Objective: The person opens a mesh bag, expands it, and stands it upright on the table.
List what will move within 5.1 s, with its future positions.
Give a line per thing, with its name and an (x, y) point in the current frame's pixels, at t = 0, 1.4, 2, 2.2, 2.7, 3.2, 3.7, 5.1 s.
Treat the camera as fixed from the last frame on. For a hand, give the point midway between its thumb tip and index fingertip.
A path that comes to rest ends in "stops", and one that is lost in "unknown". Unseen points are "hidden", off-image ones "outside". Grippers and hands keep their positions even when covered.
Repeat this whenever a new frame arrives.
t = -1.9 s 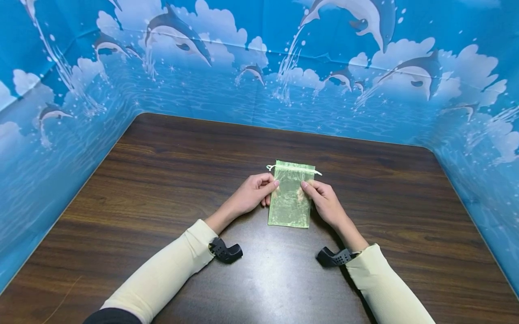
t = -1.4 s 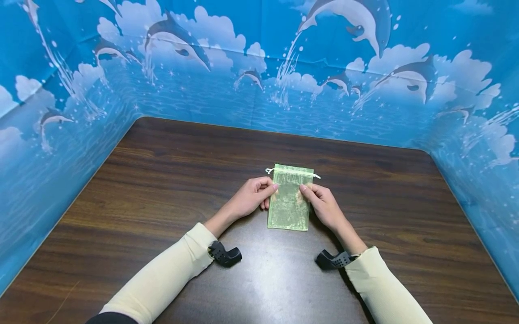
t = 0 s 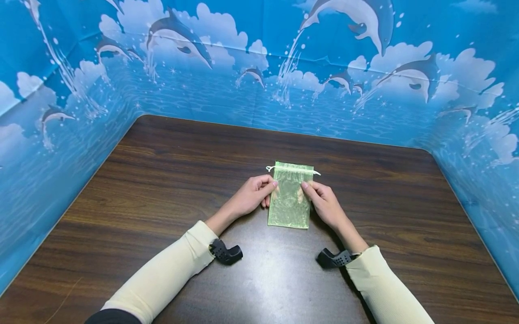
light green mesh drawstring bag: (291, 195) (289, 185) (291, 183) (293, 184) (296, 191) (295, 188) (297, 192) (288, 192)
left hand: (273, 189) (272, 185) (271, 179) (270, 173) (279, 189) (277, 193) (278, 188) (282, 196)
right hand: (300, 192) (299, 193) (297, 192) (300, 190) (300, 186) (298, 189) (301, 190) (283, 198)

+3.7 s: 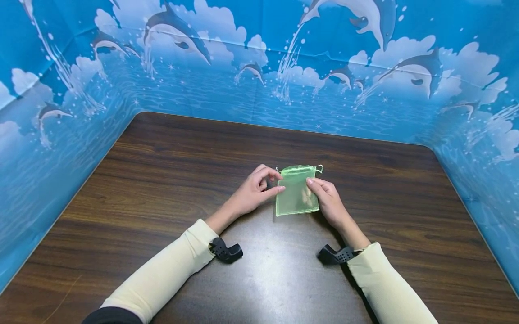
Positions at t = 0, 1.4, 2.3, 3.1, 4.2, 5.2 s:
light green mesh drawstring bag: (297, 190) (288, 190) (289, 197) stops
left hand: (278, 186) (282, 194) (283, 195) (282, 196) (280, 194) (278, 190)
right hand: (301, 187) (283, 196) (285, 198) (281, 195) (279, 199) (290, 196)

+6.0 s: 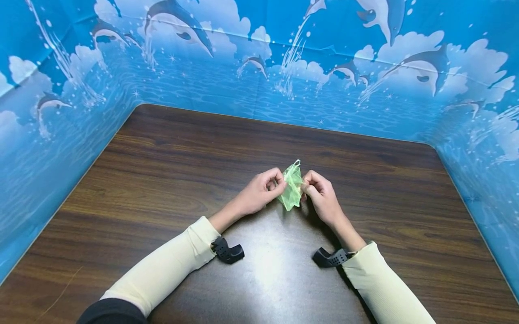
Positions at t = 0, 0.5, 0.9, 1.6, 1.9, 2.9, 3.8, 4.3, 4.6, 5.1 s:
left hand: (279, 187) (283, 193) (275, 191) (281, 189) (274, 184) (278, 186) (281, 185) (278, 195) (266, 183) (277, 180)

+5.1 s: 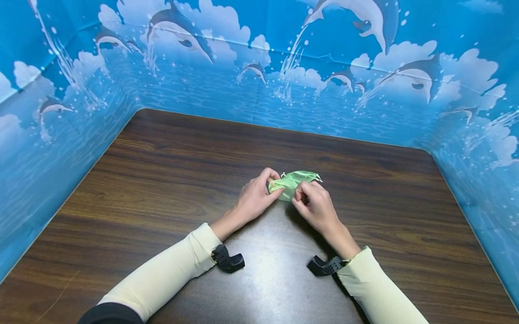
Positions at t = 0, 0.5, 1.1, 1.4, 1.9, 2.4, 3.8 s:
left hand: (276, 184) (270, 184) (267, 185) (267, 183) (267, 179) (272, 178) (263, 186)

